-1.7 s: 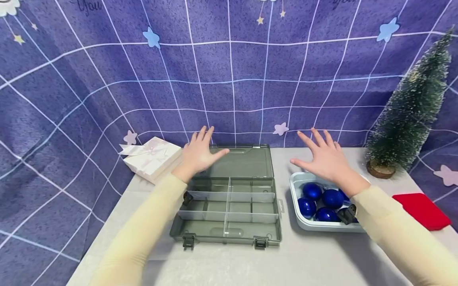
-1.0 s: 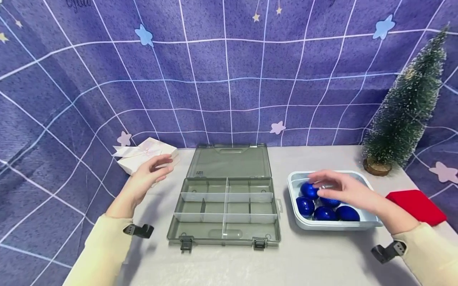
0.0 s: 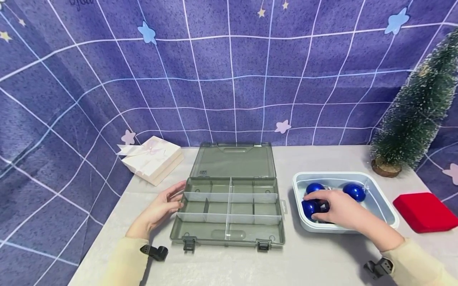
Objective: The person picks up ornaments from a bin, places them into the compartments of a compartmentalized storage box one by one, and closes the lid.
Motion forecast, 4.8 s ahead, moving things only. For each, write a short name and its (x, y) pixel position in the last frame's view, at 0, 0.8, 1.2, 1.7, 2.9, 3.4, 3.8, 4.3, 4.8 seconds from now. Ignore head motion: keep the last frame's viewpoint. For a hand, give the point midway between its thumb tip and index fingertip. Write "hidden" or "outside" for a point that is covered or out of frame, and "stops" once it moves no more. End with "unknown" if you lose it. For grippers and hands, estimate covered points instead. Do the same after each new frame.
shiny blue ball ornament: (311, 208) (312, 197) (306, 181) (260, 171) (214, 183) (212, 187) (208, 188) stops
right hand: (303, 208) (308, 196) (300, 181) (255, 172) (207, 182) (206, 184) (207, 182) (223, 172) (282, 175)

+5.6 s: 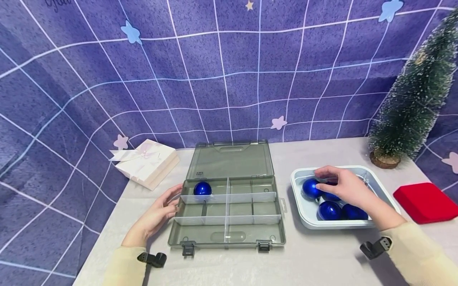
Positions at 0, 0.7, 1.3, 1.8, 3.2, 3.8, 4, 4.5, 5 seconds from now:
satin blue ball ornament: (312, 188) (312, 191) (308, 180) (282, 175) (246, 185) (247, 189) stops
right hand: (310, 180) (306, 190) (304, 181) (278, 174) (241, 184) (242, 185) (242, 184) (246, 172) (284, 164)

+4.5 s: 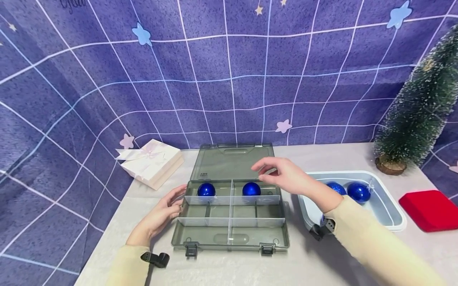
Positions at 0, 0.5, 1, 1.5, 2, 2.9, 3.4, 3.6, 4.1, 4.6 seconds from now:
glittery blue ball ornament: (335, 190) (335, 190) (335, 190) (335, 192) (333, 195) (329, 187) (311, 186) (303, 185) (274, 191) (238, 196)
right hand: (251, 174) (289, 167) (329, 174) (330, 186) (327, 193) (324, 187) (308, 185) (299, 185) (270, 190) (232, 195)

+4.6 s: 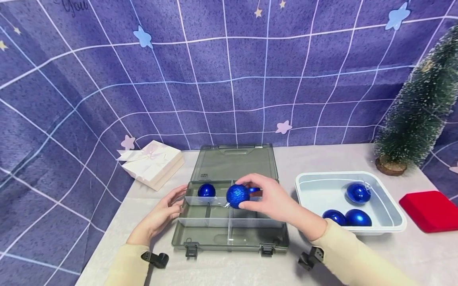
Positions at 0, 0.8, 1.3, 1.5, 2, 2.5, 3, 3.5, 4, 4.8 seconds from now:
glittery blue ball ornament: (238, 196) (199, 206) (195, 206) (195, 206) (195, 211) stops
right hand: (232, 195) (192, 205) (188, 205) (188, 206) (191, 206) (198, 199) (216, 203) (247, 203) (286, 196) (324, 207)

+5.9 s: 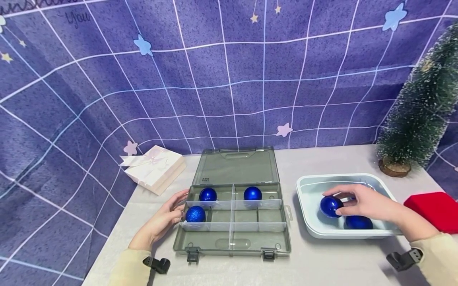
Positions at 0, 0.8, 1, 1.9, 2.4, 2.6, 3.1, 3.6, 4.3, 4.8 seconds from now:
shiny blue ball ornament: (331, 206) (313, 188) (299, 188) (244, 197) (226, 206) (221, 209) (217, 211) (217, 210) (221, 214) (222, 214)
right hand: (325, 204) (309, 186) (296, 185) (239, 194) (219, 205) (214, 208) (207, 209) (208, 210) (210, 209) (216, 204)

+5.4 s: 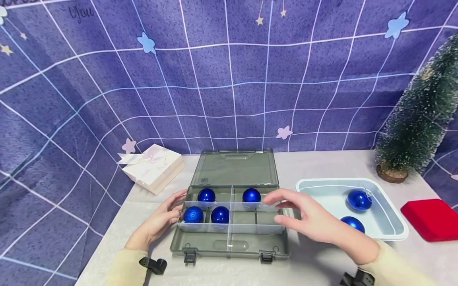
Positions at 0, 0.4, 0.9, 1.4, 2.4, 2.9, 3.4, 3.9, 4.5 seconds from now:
satin blue ball ornament: (352, 224) (352, 224) (352, 224) (350, 226) (344, 222) (330, 205) (311, 196) (282, 197) (256, 202)
right hand: (264, 209) (310, 207) (339, 206) (345, 218) (339, 221) (327, 202) (307, 192) (279, 193) (253, 200)

